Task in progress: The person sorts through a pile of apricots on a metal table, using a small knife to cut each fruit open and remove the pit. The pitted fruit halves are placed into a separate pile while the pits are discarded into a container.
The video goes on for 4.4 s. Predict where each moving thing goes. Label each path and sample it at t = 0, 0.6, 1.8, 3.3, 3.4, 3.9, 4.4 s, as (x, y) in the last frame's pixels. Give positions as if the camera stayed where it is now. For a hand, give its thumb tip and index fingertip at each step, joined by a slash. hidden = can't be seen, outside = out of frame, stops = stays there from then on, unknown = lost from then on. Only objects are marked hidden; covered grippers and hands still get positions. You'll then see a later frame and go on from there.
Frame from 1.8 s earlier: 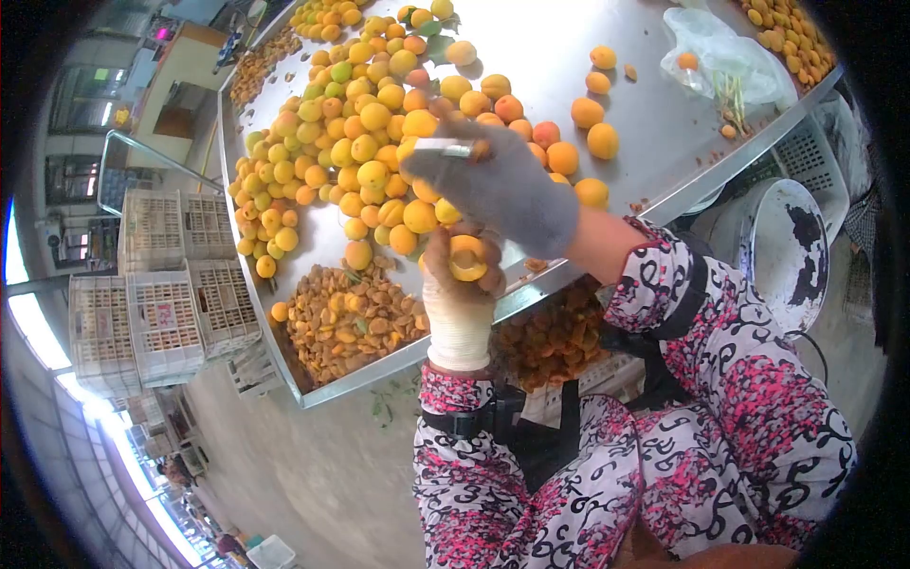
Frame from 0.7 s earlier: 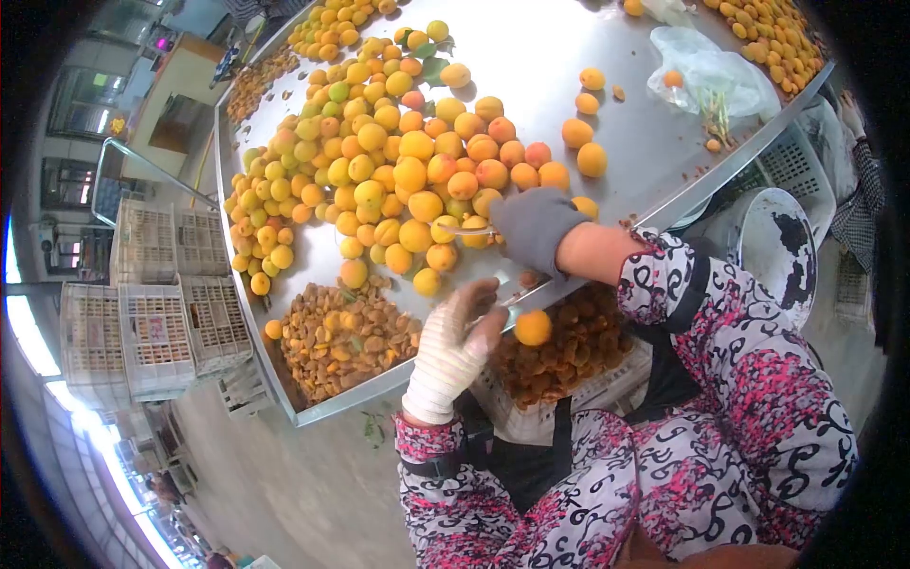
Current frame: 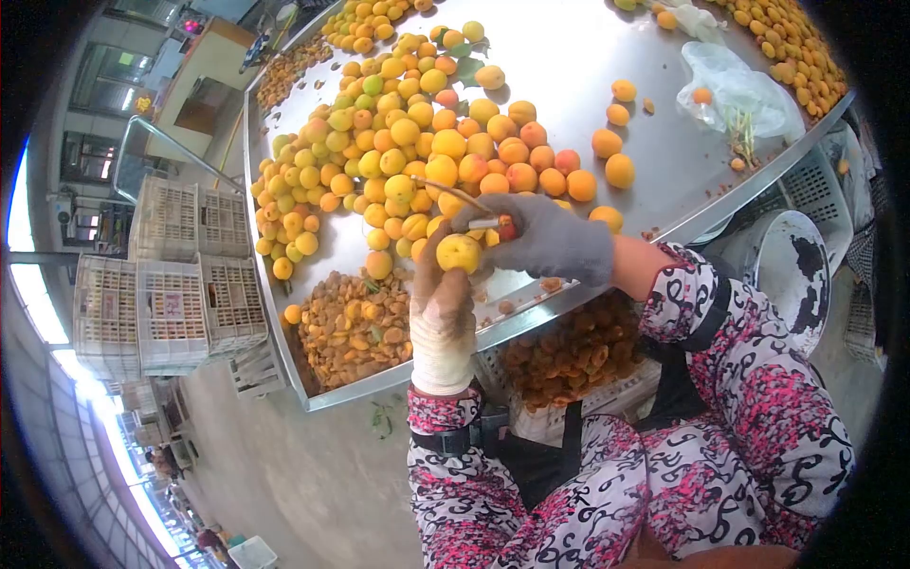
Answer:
curved knife with red handle: (483, 212) (492, 258) (472, 261) (485, 199) (487, 197) (489, 197) (478, 230)
yellow apricot: (458, 255) (424, 261) (426, 250) (458, 256) (488, 257) (475, 247) hidden
left hand: (457, 272)/(453, 228) (418, 272)/(411, 235) (427, 262)/(432, 236) (460, 252)/(442, 232) (504, 254)/(466, 228) (480, 248)/(456, 225) (510, 267)/(482, 230)
right hand: (481, 256)/(466, 231) (489, 282)/(503, 268) (459, 286)/(477, 282) (461, 221)/(488, 249) (461, 210)/(479, 239) (454, 218)/(457, 225) (447, 236)/(476, 233)

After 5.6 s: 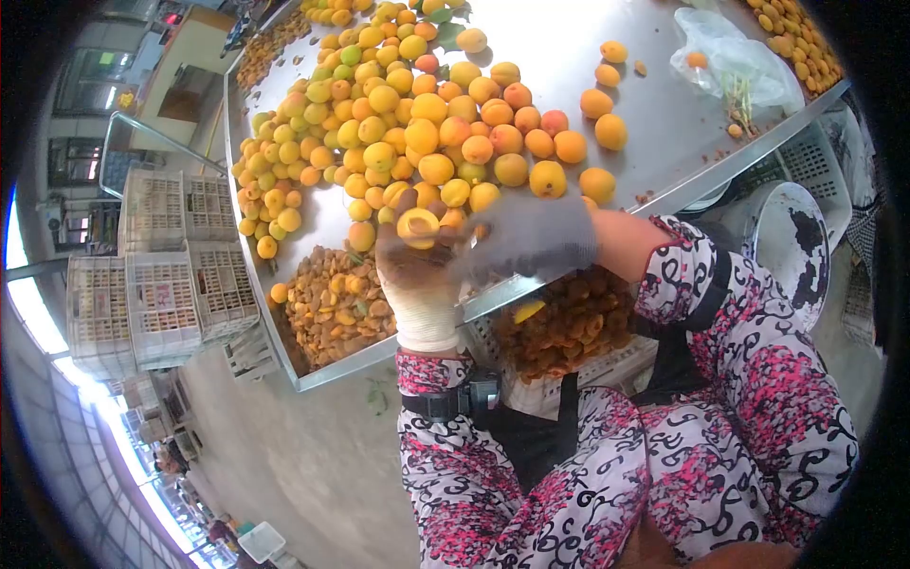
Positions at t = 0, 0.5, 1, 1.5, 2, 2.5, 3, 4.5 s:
curved knife with red handle: (472, 236) (512, 73) (498, 99) (488, 115) (497, 114) (485, 120) (484, 121) (467, 185)
yellow apricot: (418, 228) (487, 227) (492, 249) (492, 258) (497, 254) (496, 258) (493, 260) (413, 247)
left hand: (389, 229)/(418, 196) (447, 212)/(484, 197) (512, 240)/(479, 203) (503, 244)/(493, 215) (491, 224)/(502, 212) (521, 247)/(506, 222) (473, 220)/(501, 219) (394, 231)/(417, 217)
right hand: (463, 281)/(472, 278) (469, 86)/(444, 101) (444, 116)/(459, 141) (445, 127)/(438, 158) (448, 112)/(470, 154) (446, 130)/(466, 172) (440, 140)/(452, 175) (467, 205)/(475, 196)

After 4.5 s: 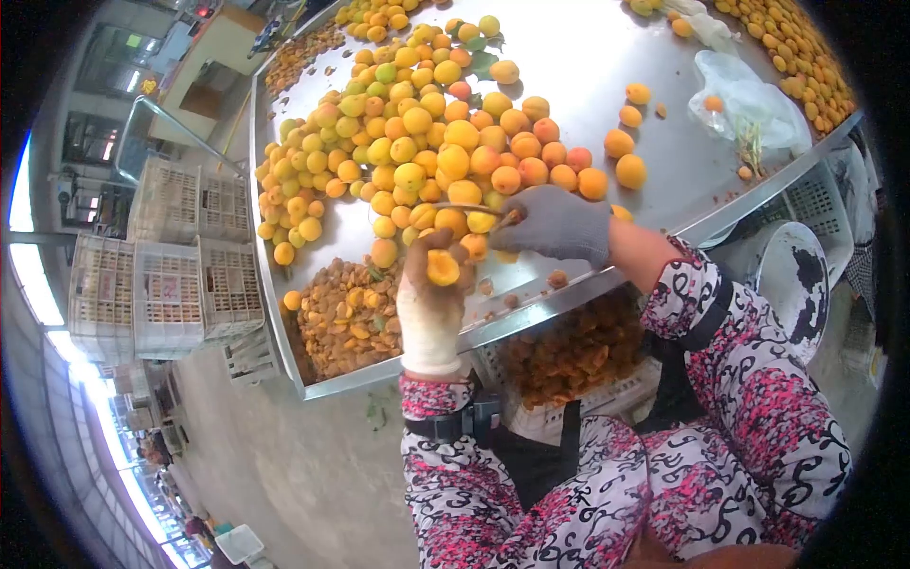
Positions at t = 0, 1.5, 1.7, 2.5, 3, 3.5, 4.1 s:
curved knife with red handle: (498, 213) (519, 184) (514, 196) (493, 204) (484, 221) (489, 232) (497, 211)
yellow apricot: (482, 219) (502, 219) (494, 217) (473, 249) (468, 271) (475, 276) (427, 252)
left hand: (425, 251)/(447, 239) (504, 245)/(491, 210) (501, 245)/(470, 198) (484, 259)/(469, 219) (474, 289)/(469, 248) (477, 288)/(474, 251) (436, 265)/(421, 223)
right hand: (497, 232)/(503, 224) (502, 198)/(508, 234) (500, 197)/(481, 208) (477, 231)/(487, 243) (482, 242)/(484, 249) (478, 245)/(485, 255) (485, 229)/(499, 229)

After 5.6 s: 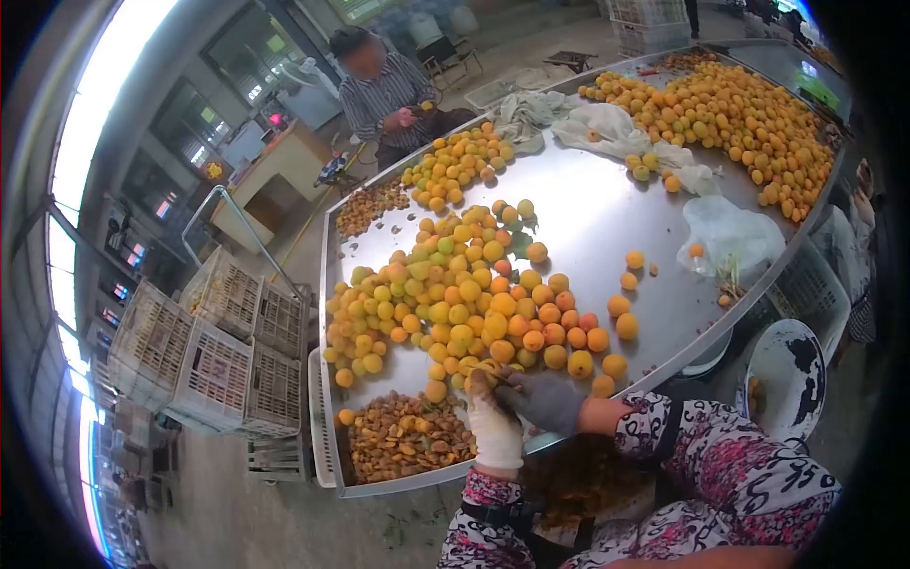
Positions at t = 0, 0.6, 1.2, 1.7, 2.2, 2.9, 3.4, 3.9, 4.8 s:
curved knife with red handle: (509, 384) (511, 384) (509, 383) (514, 376) (507, 395) (506, 394) (509, 395) (536, 339) (528, 337)
yellow apricot: (486, 373) (489, 376) (487, 375) (486, 373) (480, 386) (482, 383) (448, 383) (525, 374) hidden
left hand: (502, 388)/(485, 369) (499, 390)/(478, 368) (492, 395)/(481, 374) (491, 380)/(489, 364) (471, 387)/(478, 369) (477, 383)/(478, 365) (462, 383)/(451, 366) (532, 390)/(515, 355) (538, 380)/(525, 361)
right hand: (502, 395)/(505, 383) (505, 394)/(517, 390) (500, 395)/(503, 387) (503, 385)/(512, 381) (500, 409)/(494, 396) (502, 406)/(506, 397) (501, 409)/(508, 405) (519, 353)/(511, 360) (508, 353)/(517, 351)

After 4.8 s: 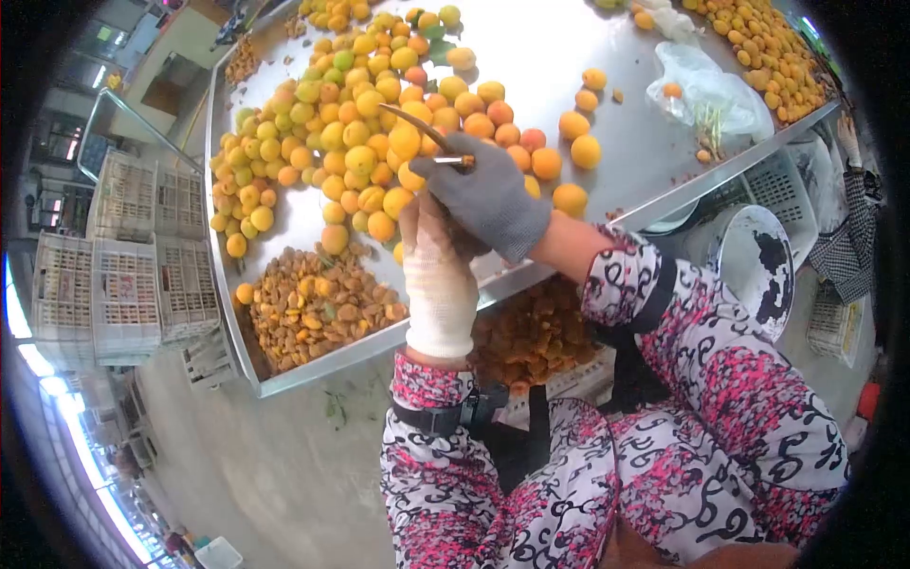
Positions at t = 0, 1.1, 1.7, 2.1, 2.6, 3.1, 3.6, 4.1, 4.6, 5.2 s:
curved knife with red handle: (449, 149) (458, 172) (452, 165) (453, 164) (450, 212) (439, 219) (426, 234) (433, 227) (445, 219) (438, 220)
yellow apricot: hidden (445, 201) (442, 205) (424, 199) (385, 212) (381, 201) (372, 222) (379, 211) (394, 207) (394, 209)
left hand: (468, 215)/(446, 186) (456, 217)/(430, 183) (465, 221)/(424, 180) (441, 220)/(401, 174) (397, 224)/(374, 188) (350, 206)/(380, 184) (344, 209)/(367, 194) (389, 206)/(377, 187) (414, 214)/(377, 189) (394, 201)/(395, 196)
right hand: (418, 174)/(433, 172) (434, 172)/(454, 216) (430, 181)/(423, 201) (428, 165)/(434, 208) (441, 234)/(460, 221) (423, 237)/(422, 220) (418, 272)/(406, 255) (422, 244)/(435, 240) (453, 243)/(431, 234) (429, 237)/(449, 231)

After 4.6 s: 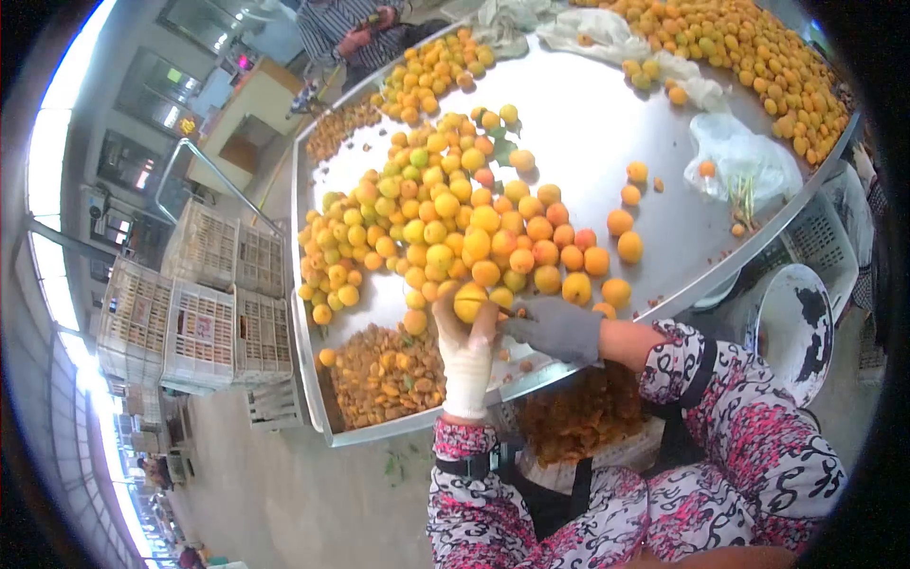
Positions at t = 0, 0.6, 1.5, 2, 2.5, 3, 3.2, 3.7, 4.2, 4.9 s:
curved knife with red handle: (512, 312) (506, 314) (493, 322) (517, 281) (518, 299) (519, 300) (512, 301) (514, 316) (540, 255) (515, 287)
yellow apricot: (471, 302) (472, 304) (471, 310) (494, 314) (506, 326) (492, 331) (490, 332) (509, 349) (525, 287) (497, 319)
left hand: (487, 308)/(457, 286) (472, 299)/(472, 293) (441, 311)/(455, 292) (509, 318)/(483, 299) (517, 330)/(508, 310) (509, 330)/(494, 311) (501, 332)/(496, 315) (482, 317)/(486, 308) (533, 368)/(544, 355) (509, 318)/(484, 299)
right hand: (517, 332)/(500, 323) (498, 328)/(514, 322) (485, 346)/(484, 338) (502, 303)/(513, 317) (515, 322)/(508, 324) (503, 318)/(512, 347) (500, 317)/(496, 337) (502, 343)/(504, 345) (534, 290)/(523, 287) (502, 317)/(487, 306)

